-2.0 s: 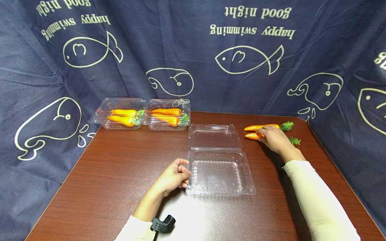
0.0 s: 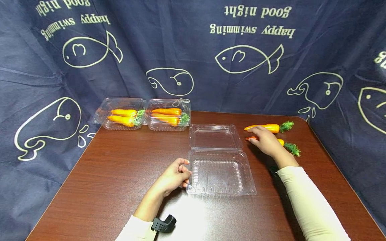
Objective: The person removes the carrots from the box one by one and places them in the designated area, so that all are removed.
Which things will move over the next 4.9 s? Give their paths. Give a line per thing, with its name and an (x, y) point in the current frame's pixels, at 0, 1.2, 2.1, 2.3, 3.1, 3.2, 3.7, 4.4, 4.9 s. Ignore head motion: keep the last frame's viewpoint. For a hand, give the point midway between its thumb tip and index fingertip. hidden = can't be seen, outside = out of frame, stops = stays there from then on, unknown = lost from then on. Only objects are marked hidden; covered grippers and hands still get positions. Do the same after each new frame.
empty clear plastic clamshell box: (219, 161) (219, 161) (219, 161) (219, 161) (219, 161) (220, 161) (221, 159) (220, 150) (216, 141)
left hand: (194, 170) (194, 169) (194, 169) (194, 169) (195, 169) (195, 169) (196, 167) (197, 157) (194, 148)
right hand: (252, 135) (265, 136) (264, 136) (260, 134) (245, 135) (245, 135) (246, 134) (248, 133) (250, 131)

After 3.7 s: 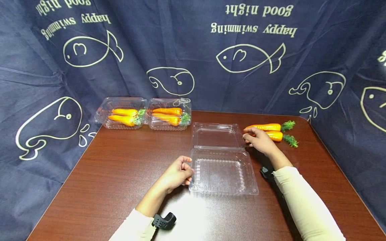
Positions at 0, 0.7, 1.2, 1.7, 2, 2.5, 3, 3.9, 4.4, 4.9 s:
empty clear plastic clamshell box: (221, 159) (221, 150) (217, 141) (216, 136) stops
left hand: (196, 167) (198, 157) (194, 147) (195, 142) (195, 140) (187, 135) (177, 117) (177, 109) (177, 111) unknown

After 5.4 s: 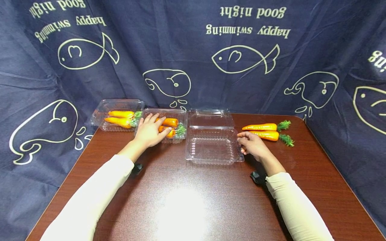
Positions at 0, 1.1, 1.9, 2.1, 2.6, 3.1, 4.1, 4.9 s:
empty clear plastic clamshell box: (213, 136) (212, 136) (205, 136) (201, 136) (194, 136) (190, 135) (176, 135) (162, 136)
clear plastic clamshell box with two carrots: (163, 125) (154, 147) (142, 161) (138, 164) (132, 171) (129, 174) (126, 179) (138, 183)
left hand: (171, 123) (161, 147) (147, 165) (144, 167) (137, 174) (133, 178) (130, 185) (142, 190)
right hand: (241, 138) (241, 139) (233, 138) (229, 138) (223, 136) (218, 135) (205, 136) (190, 136)

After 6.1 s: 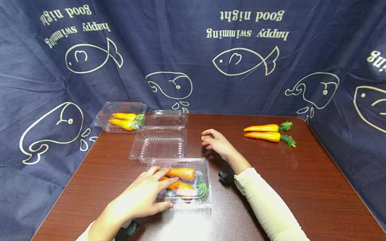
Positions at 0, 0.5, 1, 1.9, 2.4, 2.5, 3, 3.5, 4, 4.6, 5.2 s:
clear plastic clamshell box with two carrots: (179, 184) (196, 183) (217, 182) (218, 178) (214, 177) (214, 177) (212, 177) (214, 176) (215, 168) (213, 160) (213, 157)
left hand: (178, 193) (196, 193) (217, 191) (216, 185) (211, 185) (210, 184) (184, 171) (186, 178) (189, 176) (191, 171) (192, 172)
right hand: (205, 137) (217, 143) (229, 150) (229, 150) (228, 149) (232, 149) (249, 162) (248, 174) (249, 168) (246, 166) (241, 166)

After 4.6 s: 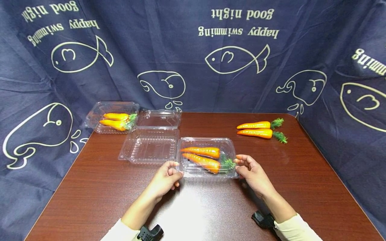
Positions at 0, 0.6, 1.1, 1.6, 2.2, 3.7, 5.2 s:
right hand: (239, 163) (235, 164) (236, 161) (237, 158) (235, 160) (238, 170) (244, 140)

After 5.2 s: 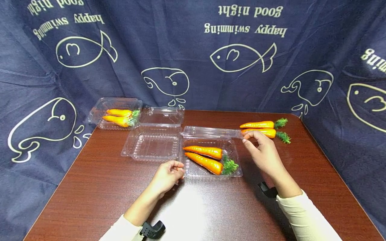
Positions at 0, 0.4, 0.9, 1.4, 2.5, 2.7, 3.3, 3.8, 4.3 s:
clear plastic clamshell box with two carrots: (211, 154) (210, 150) (211, 147) (210, 145) (210, 147) stops
right hand: (248, 140) (245, 128) (241, 123) (239, 121) (233, 130) (233, 130) (234, 131) (234, 124) (224, 126)

